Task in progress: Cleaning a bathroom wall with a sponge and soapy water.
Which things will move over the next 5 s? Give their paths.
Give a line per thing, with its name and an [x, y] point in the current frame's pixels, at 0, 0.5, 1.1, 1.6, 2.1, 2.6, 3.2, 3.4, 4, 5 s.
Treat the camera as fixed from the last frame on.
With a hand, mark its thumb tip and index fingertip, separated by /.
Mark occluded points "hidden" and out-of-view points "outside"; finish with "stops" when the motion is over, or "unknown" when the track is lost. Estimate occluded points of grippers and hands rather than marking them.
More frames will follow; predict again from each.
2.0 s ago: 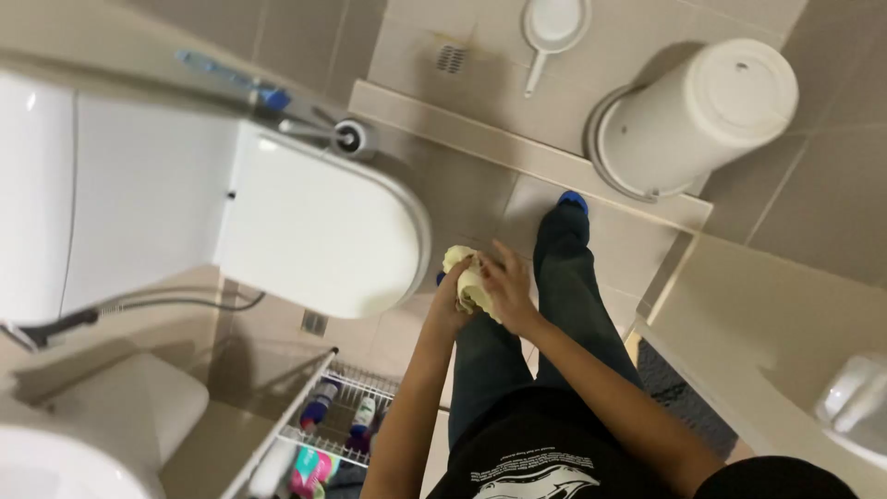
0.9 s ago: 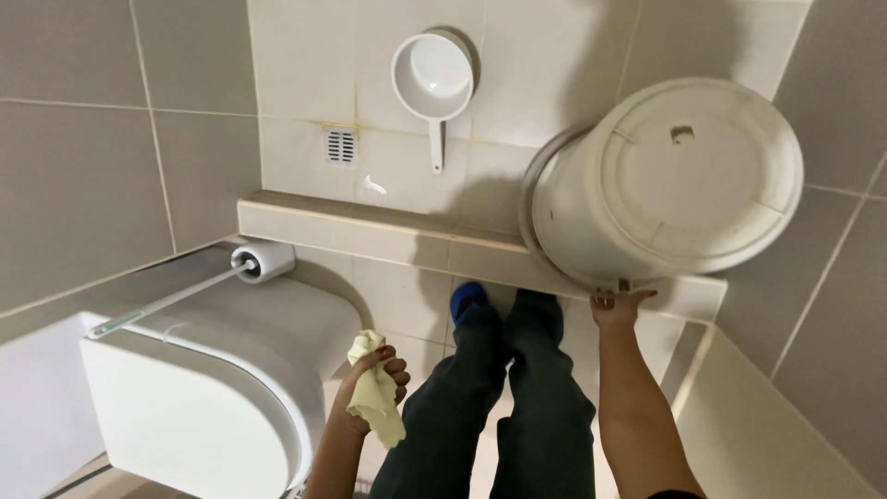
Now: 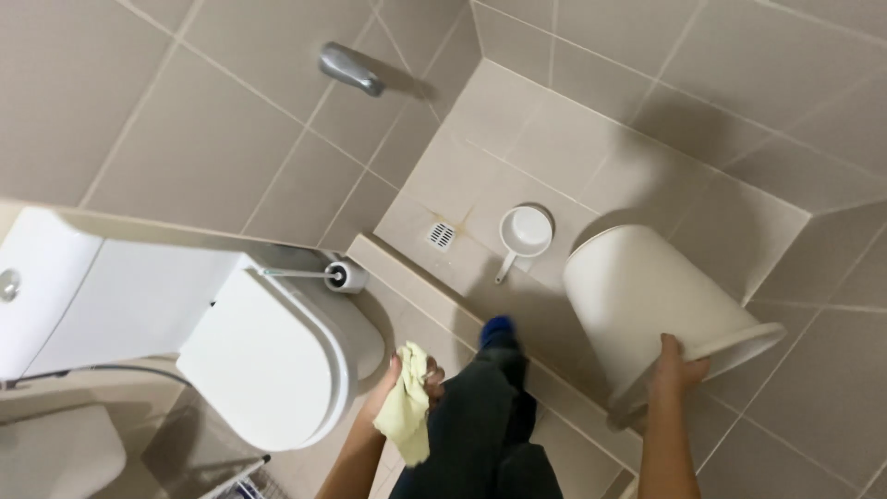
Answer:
pale yellow cloth: [407, 408] [469, 268] [490, 148] [502, 142] [490, 163] [511, 170] [527, 160] [493, 140] [467, 100] [529, 138]
white plastic bucket: [657, 316] [585, 140] [455, 74] [417, 121] [421, 166] [434, 171] [448, 166] stops
left hand: [390, 354]/[428, 368] [452, 234]/[453, 248] [448, 103]/[440, 166] [465, 147]/[473, 157] [466, 173]/[467, 179] [487, 179]/[492, 186] [492, 166]/[494, 167] [459, 145]/[453, 146] [436, 115]/[429, 119] [505, 160]/[502, 158]
right hand: [665, 340]/[694, 344] [580, 182]/[607, 175] [493, 126]/[471, 125] [486, 103]/[461, 114] [483, 133]/[463, 124] [497, 123]/[484, 120] [490, 70]/[473, 66] outside outside unknown

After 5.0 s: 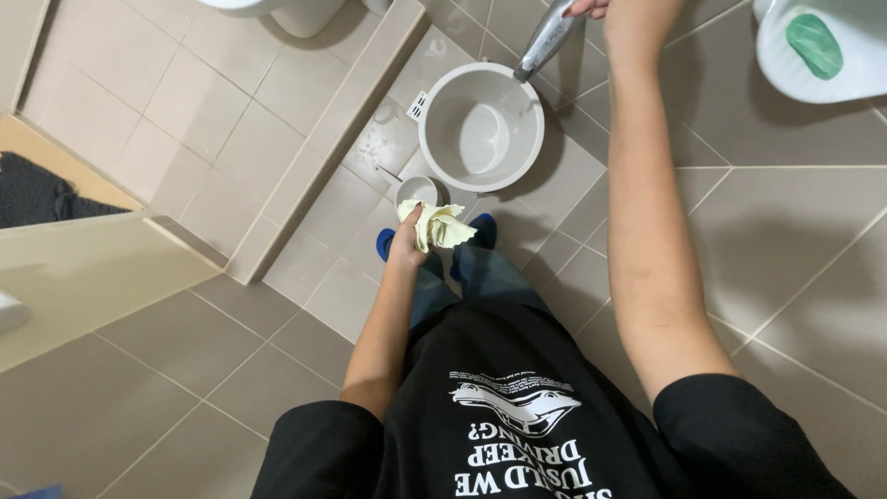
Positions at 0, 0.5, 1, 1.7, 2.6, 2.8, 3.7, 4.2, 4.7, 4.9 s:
pale yellow cloth: [437, 226] [418, 236] [387, 258] [344, 228] [364, 250] [384, 250] [493, 174] stops
white water dipper with handle: [419, 195] [419, 195] [419, 195] [419, 195] [417, 208] [433, 185] [511, 96] [515, 94] [509, 93] [507, 87]
left hand: [418, 205]/[424, 201] [396, 218]/[405, 215] [366, 246]/[377, 241] [329, 226]/[335, 216] [359, 205]/[367, 220] [400, 198]/[397, 215] [488, 131]/[484, 146] [489, 123]/[483, 143] stops

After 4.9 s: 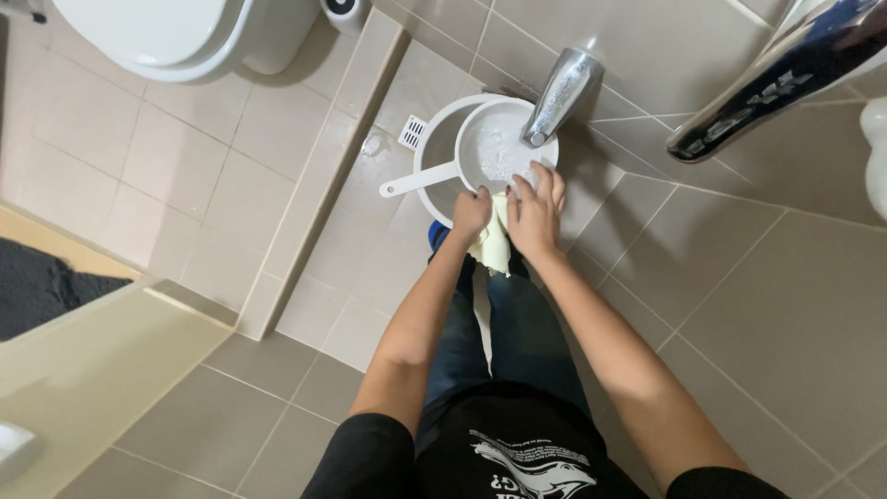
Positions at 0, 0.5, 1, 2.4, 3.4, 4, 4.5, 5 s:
pale yellow cloth: [493, 238] [522, 236] [514, 172] [502, 149] [515, 165] [515, 171] [514, 173] [491, 191]
white water dipper with handle: [506, 148] [510, 148] [515, 159] [520, 148] [519, 154] [518, 162] [514, 165] [492, 184]
chrome shower faucet lever: [773, 90] [773, 90] [773, 90] [773, 90] [773, 90] [788, 67] [768, 65] [770, 64]
left hand: [484, 187]/[483, 206] [492, 189]/[493, 202] [492, 200]/[494, 215] [497, 189]/[497, 207] [498, 190]/[504, 211] [501, 198]/[509, 210] [499, 201]/[509, 209] [477, 220]/[487, 227]
right hand: [508, 199]/[515, 180] [529, 228]/[537, 210] [506, 200]/[496, 168] [507, 179]/[495, 148] [598, 178]/[597, 165] [702, 159]/[707, 119] [669, 114]/[669, 88] [587, 158]/[589, 129]

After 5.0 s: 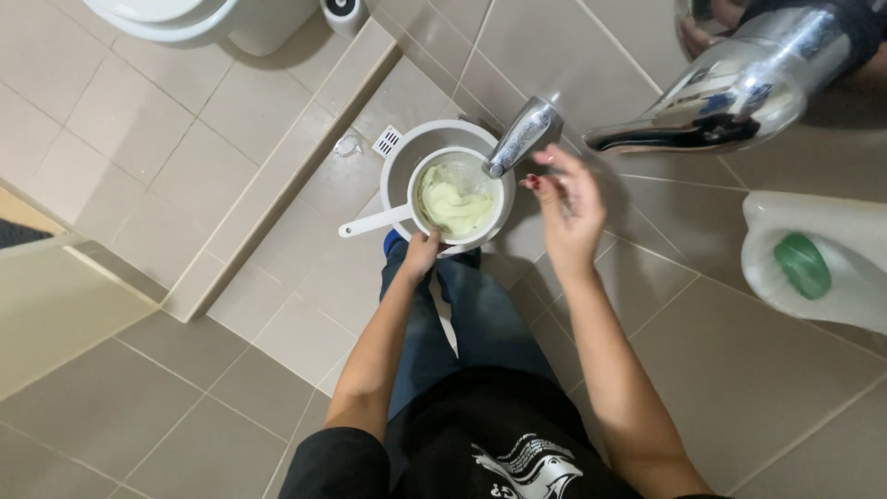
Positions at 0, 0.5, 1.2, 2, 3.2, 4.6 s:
pale yellow cloth: [455, 201] [346, 265] [107, 238] outside outside [228, 88]
white water dipper with handle: [457, 195] [376, 241] [177, 210] outside outside [241, 93]
left hand: [437, 226]/[445, 235] [367, 280]/[381, 287] [170, 264]/[193, 265] outside outside [178, 57]/[191, 86]
right hand: [539, 178]/[545, 152] [372, 268]/[354, 233] [106, 261]/[108, 212] outside outside [621, 173]/[630, 179]

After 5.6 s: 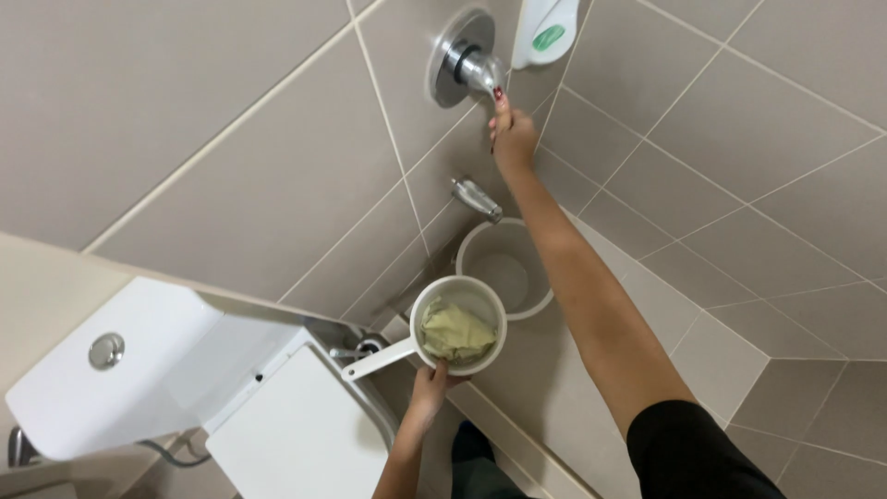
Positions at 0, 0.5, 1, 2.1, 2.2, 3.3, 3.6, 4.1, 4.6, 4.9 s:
pale yellow cloth: [456, 330] [459, 335] [385, 386] outside outside outside outside outside stops
white water dipper with handle: [457, 326] [461, 330] [416, 367] outside outside outside outside outside stops
chrome shower faucet lever: [491, 86] [499, 109] [499, 109] hidden hidden hidden hidden hidden hidden hidden
left hand: [443, 358]/[456, 362] [446, 361]/[461, 365] [411, 410]/[425, 409] outside outside outside outside outside outside outside
right hand: [500, 98]/[491, 126] [491, 176]/[486, 184] [395, 407]/[385, 380] outside outside outside outside outside outside outside

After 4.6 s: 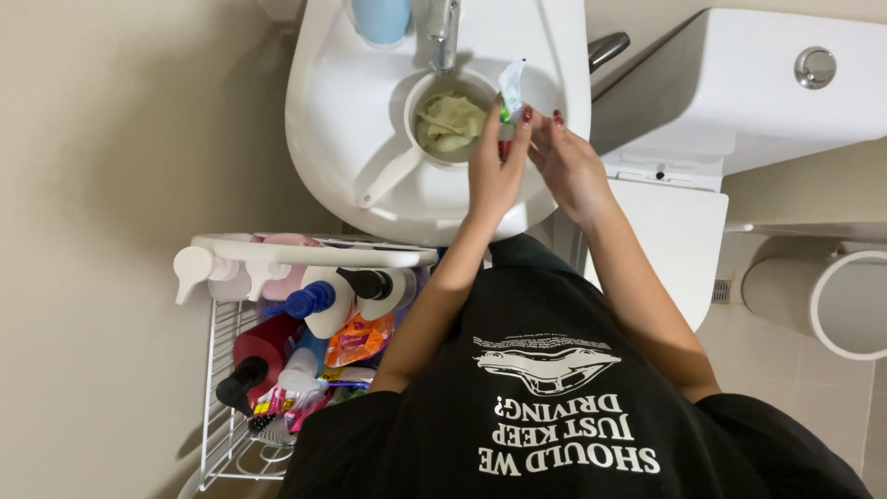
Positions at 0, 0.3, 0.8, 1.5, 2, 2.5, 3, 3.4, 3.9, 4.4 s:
detergent powder sachet: [511, 97] [530, 119] [544, 130] [523, 118] [504, 135] [493, 128] [497, 102] [495, 93] [484, 93] [478, 97]
left hand: [530, 123]/[507, 91] [528, 123]/[533, 113] [545, 122]/[542, 123] [513, 119]/[514, 124] [482, 123]/[488, 127] [470, 136]/[489, 141] [496, 142]/[512, 155] [498, 149]/[511, 157] [494, 153]/[504, 157] [492, 156]/[501, 157]
right hand: [556, 123]/[531, 110] [557, 91]/[557, 61] [540, 102]/[546, 108] [527, 67]/[530, 86] [521, 105]/[519, 108] [506, 89]/[516, 88] [493, 69]/[506, 55] [490, 58]/[502, 48] [479, 57]/[487, 49] [473, 56]/[483, 49]

